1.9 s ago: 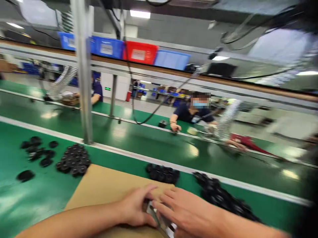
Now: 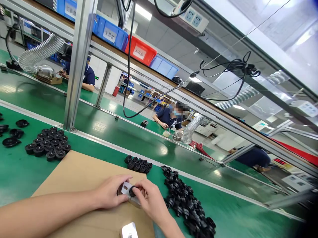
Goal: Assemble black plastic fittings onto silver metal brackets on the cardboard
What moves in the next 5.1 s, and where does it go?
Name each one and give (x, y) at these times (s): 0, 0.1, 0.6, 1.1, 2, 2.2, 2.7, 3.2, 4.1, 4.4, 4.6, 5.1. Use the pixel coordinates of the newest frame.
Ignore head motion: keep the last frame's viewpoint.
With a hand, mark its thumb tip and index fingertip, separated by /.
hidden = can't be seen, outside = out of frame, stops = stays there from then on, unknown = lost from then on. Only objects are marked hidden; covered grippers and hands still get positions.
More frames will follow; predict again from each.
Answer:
square silver metal block with center pin: (130, 232) (130, 232) (130, 232) (130, 232) (130, 232) (130, 232) (130, 232) (130, 232) (132, 220) (133, 219) (133, 222) (143, 190)
black plastic fitting: (133, 192) (133, 189) (127, 185) (149, 165) hidden hidden hidden hidden hidden hidden hidden hidden
black plastic fitting: hidden hidden hidden hidden (141, 182) (140, 183) (137, 184) (138, 182) (134, 190) stops
left hand: (124, 199)/(131, 178) (125, 199)/(131, 177) (128, 191)/(134, 176) (124, 185)/(123, 186) (122, 195)/(133, 183) (124, 193)/(133, 180) (125, 190)/(135, 176) (127, 188)/(136, 174) (125, 194)/(136, 178) (125, 194)/(135, 178) (125, 195)/(135, 179) (123, 198)/(136, 181)
right hand: (135, 187)/(135, 191) (141, 185)/(139, 188) (135, 183)/(133, 183) (153, 163)/(151, 163) (146, 178)/(143, 179) (143, 179)/(141, 179) (140, 180)/(137, 180) (136, 185)/(135, 178) (136, 235)/(124, 213) (140, 235)/(123, 212) outside/(124, 212) (141, 203)/(140, 184)

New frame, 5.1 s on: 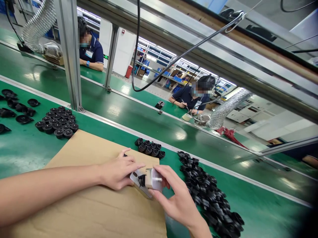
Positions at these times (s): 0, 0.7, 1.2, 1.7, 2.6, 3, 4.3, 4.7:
square silver metal block with center pin: (155, 179) (148, 180) (148, 180) (149, 181) (146, 183) (147, 183) hidden hidden
left hand: (131, 182)/(147, 168) (133, 189)/(146, 166) (134, 188)/(148, 160) (134, 187)/(146, 157) (136, 191)/(148, 159) (135, 190)/(147, 161) unknown
right hand: (151, 191)/(150, 171) (151, 188)/(143, 170) (147, 190)/(148, 163) (145, 192)/(144, 168) (156, 192)/(145, 175) (148, 200)/(146, 175) unknown

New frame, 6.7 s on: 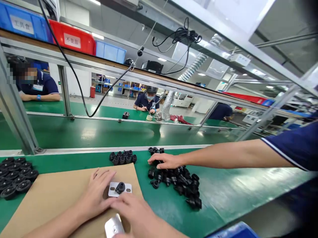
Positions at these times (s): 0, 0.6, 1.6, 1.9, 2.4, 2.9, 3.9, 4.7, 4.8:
square silver metal block with center pin: (114, 227) (115, 229) (115, 229) (115, 229) (115, 229) (115, 229) (118, 218) (118, 189) (119, 189)
slotted silver metal bracket: (120, 190) (118, 189) (121, 190) (120, 190) (119, 189) (119, 188) (116, 193) stops
black plastic fitting: hidden hidden (150, 167) (130, 172) (122, 179) (121, 180) (118, 190) hidden hidden
left hand: (115, 195)/(116, 174) (116, 197)/(117, 185) (105, 193)/(118, 187) (111, 196)/(118, 183) (112, 191)/(117, 175) (112, 187)/(118, 173) (111, 198)/(118, 180) (112, 201)/(116, 171) (113, 201)/(116, 171)
right hand: (110, 228)/(113, 210) (125, 185)/(125, 182) (146, 170)/(146, 166) (129, 168)/(128, 165) (121, 181)/(120, 174) (121, 182)/(119, 173) (126, 225)/(113, 204) (126, 185)/(111, 186) (126, 185)/(110, 186)

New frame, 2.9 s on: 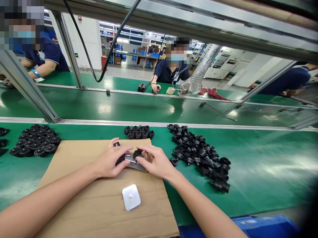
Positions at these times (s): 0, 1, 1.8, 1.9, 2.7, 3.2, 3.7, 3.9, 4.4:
square silver metal block with center pin: (131, 197) (135, 190) (135, 164) (135, 164) (138, 164) (138, 161) (136, 164) stops
slotted silver metal bracket: (135, 163) (133, 167) (132, 168) (131, 168) (132, 167) (129, 164) (134, 168) stops
black plastic fitting: (138, 155) (134, 165) hidden hidden hidden hidden hidden hidden hidden
left hand: (128, 161)/(134, 149) (127, 170)/(134, 155) (129, 173)/(132, 147) (129, 173)/(132, 147) (130, 169)/(132, 141) (130, 169)/(132, 141) (133, 171)/(132, 139) (132, 171)/(132, 141) (132, 171)/(134, 144)
right hand: (137, 157)/(135, 148) (144, 196)/(130, 178) (144, 161)/(127, 161) (144, 161)/(126, 160) (146, 166)/(138, 163) (138, 174)/(138, 158) (142, 163)/(131, 161) (148, 163)/(134, 160) (140, 170)/(135, 159)

